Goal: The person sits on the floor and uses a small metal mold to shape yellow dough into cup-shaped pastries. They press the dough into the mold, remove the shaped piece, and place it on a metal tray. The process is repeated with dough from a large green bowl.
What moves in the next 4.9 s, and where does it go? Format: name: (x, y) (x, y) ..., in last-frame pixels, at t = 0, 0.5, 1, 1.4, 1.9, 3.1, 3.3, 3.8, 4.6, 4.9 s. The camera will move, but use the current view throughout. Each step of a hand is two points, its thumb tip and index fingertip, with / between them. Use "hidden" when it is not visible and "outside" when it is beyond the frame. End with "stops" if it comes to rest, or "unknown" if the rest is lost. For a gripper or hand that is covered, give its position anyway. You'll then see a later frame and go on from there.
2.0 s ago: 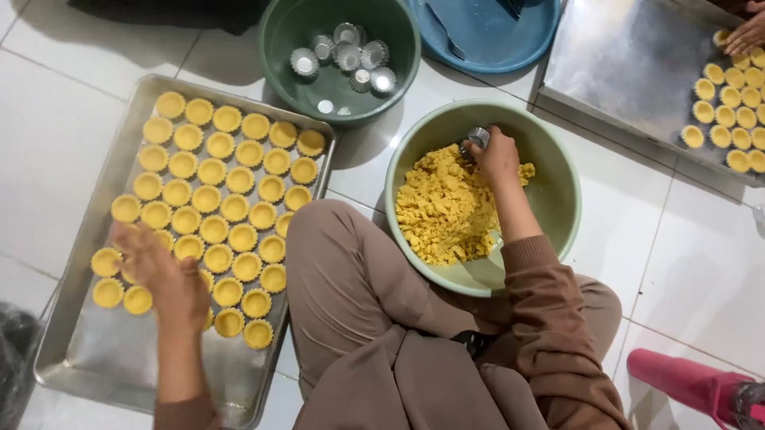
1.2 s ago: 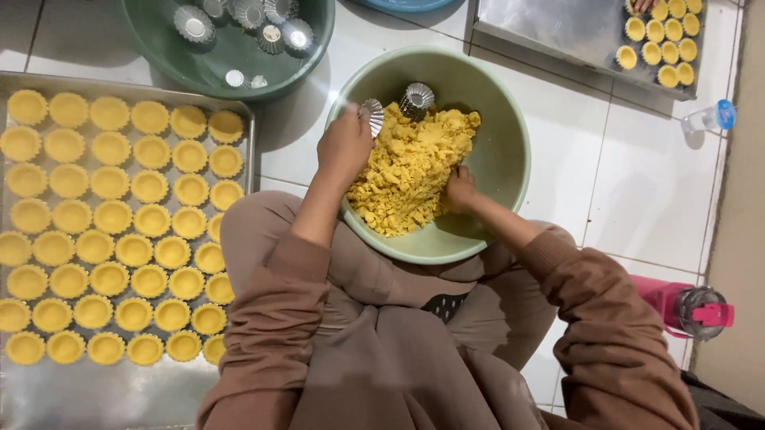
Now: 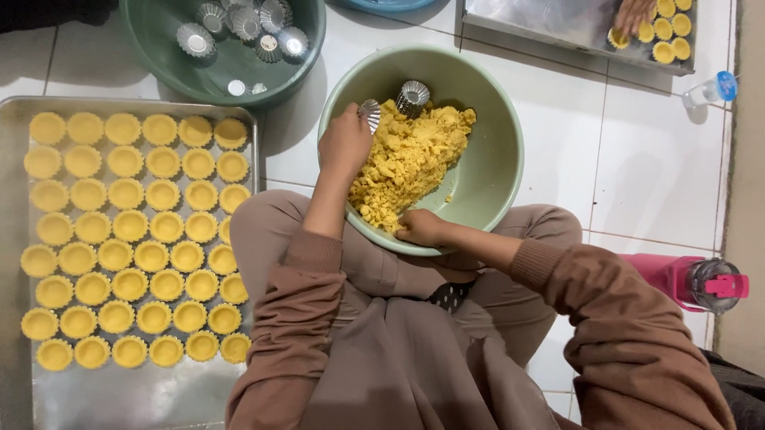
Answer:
small fluted metal mold: (368, 115) (364, 119) (366, 120) (368, 119) (369, 121) (390, 145) (395, 162) (387, 162) (416, 176) (428, 182)
lump of yellow dough: hidden (428, 207) (427, 201) (424, 208) hidden (455, 192) (460, 189) (469, 179) (442, 178) (431, 178)
left hand: (365, 119)/(365, 123) (362, 123)/(360, 125) (364, 124)/(361, 125) (365, 124)/(364, 125) (366, 126)/(362, 128) (392, 144)/(390, 143) (391, 162)/(395, 146) (373, 144)/(396, 145) (439, 162)/(446, 174) (437, 164)/(434, 167)
right hand: (395, 232)/(407, 235) (417, 189)/(411, 195) (415, 182)/(429, 208) (410, 226)/(433, 206) (390, 230)/(393, 222) (432, 193)/(428, 176) (445, 166)/(450, 188) (474, 159)/(455, 158) (443, 213)/(447, 140) (489, 158)/(460, 141)

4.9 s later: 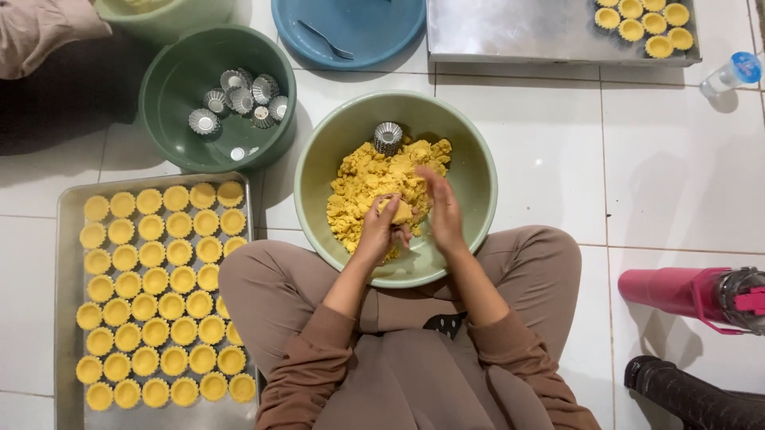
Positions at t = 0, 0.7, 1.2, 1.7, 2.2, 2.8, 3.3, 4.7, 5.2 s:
left hand: (396, 196)/(401, 199) (401, 204)/(398, 197) (407, 212)/(399, 197) (405, 207)/(399, 196) (407, 212)/(398, 196) (397, 208)/(394, 196) (394, 207)/(394, 194) (396, 211)/(399, 199) (394, 214)/(383, 188)
right hand: (440, 185)/(416, 172) (409, 210)/(404, 211) (414, 206)/(409, 207) (415, 211)/(406, 199) (413, 206)/(407, 200) (410, 203)/(410, 198) (409, 204)/(408, 208) (403, 207)/(402, 199) (403, 208)/(405, 201)

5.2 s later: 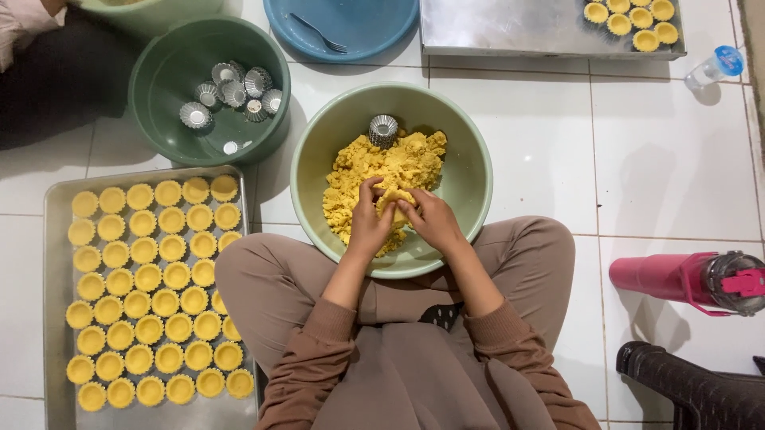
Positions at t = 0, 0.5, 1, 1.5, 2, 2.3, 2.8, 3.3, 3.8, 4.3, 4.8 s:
left hand: (392, 205)/(381, 178) (391, 204)/(378, 176) (403, 205)/(374, 171) (394, 204)/(375, 171) (393, 206)/(377, 172) (393, 206)/(377, 174) (393, 206)/(374, 170) (393, 205)/(368, 165) (390, 207)/(371, 165) stops
right hand: (400, 198)/(402, 192) (404, 197)/(411, 209) (408, 198)/(408, 203) (399, 197)/(399, 194) (399, 205)/(399, 193) (400, 197)/(410, 210) (406, 199)/(408, 199) (411, 198)/(409, 191) (414, 195)/(412, 188) (409, 196)/(407, 183) (402, 197)/(426, 156)

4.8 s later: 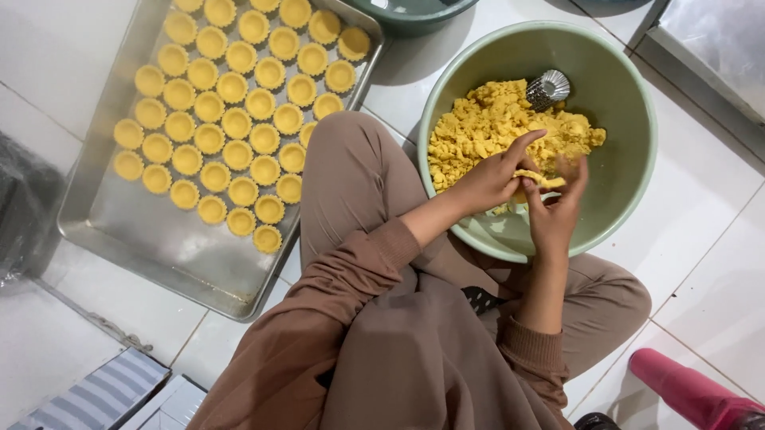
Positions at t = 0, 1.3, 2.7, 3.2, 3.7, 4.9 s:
small fluted metal mold: (538, 186) (525, 184) (531, 182) (525, 181) (527, 181) (511, 165)
lump of yellow dough: (538, 182) (526, 180) (532, 178) (526, 178) (529, 178) (513, 164)
left hand: (518, 182)/(545, 132) (519, 184)/(535, 126) (522, 182)/(532, 125) (523, 181)/(536, 123) (520, 182)/(535, 121) (518, 160)/(524, 148)
right hand: (527, 177)/(588, 154) (523, 181)/(526, 178) (531, 184)/(531, 188) (529, 181)/(529, 181) (528, 180)/(530, 179) (505, 198)/(563, 144)

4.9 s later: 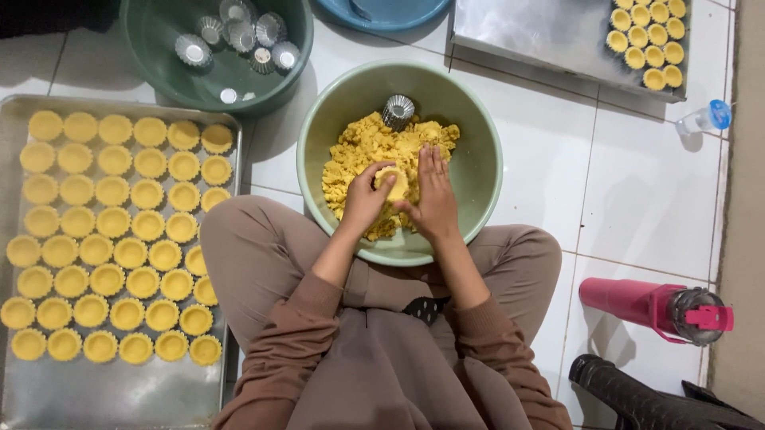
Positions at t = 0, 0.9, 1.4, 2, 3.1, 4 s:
small fluted metal mold: (390, 184) (389, 176) (391, 179) (391, 181) (398, 188) (406, 187)
lump of yellow dough: (391, 183) (389, 174) (391, 178) (391, 180) (398, 187) (406, 184)
left hand: (393, 178)/(394, 166) (393, 174)/(389, 162) (399, 177)/(394, 165) (397, 178)/(390, 168) (400, 185)/(400, 169) (405, 187)/(411, 173)
right hand: (393, 214)/(420, 151) (377, 239)/(395, 162) (373, 230)/(400, 160) (392, 234)/(425, 154) (407, 189)/(411, 171) (411, 185)/(409, 180)

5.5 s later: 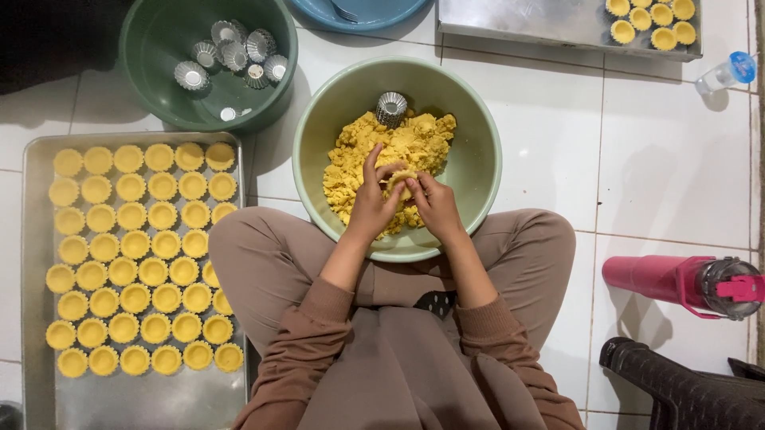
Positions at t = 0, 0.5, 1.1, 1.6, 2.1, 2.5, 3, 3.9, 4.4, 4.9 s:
left hand: (401, 186)/(379, 143) (399, 186)/(376, 144) (399, 187)/(383, 144) (401, 191)/(385, 144) (398, 187)/(387, 145) (404, 189)/(380, 144) (397, 175)/(390, 159) (392, 182)/(395, 174) (392, 182)/(396, 171) (394, 186)/(386, 150)
right hand: (411, 181)/(406, 174) (408, 182)/(405, 175) (410, 182)/(405, 176) (409, 182)/(404, 177) (410, 179)/(406, 172) (412, 178)/(404, 178) (396, 212)/(407, 157) (402, 180)/(398, 170) (403, 179)/(399, 171) (404, 181)/(398, 182)

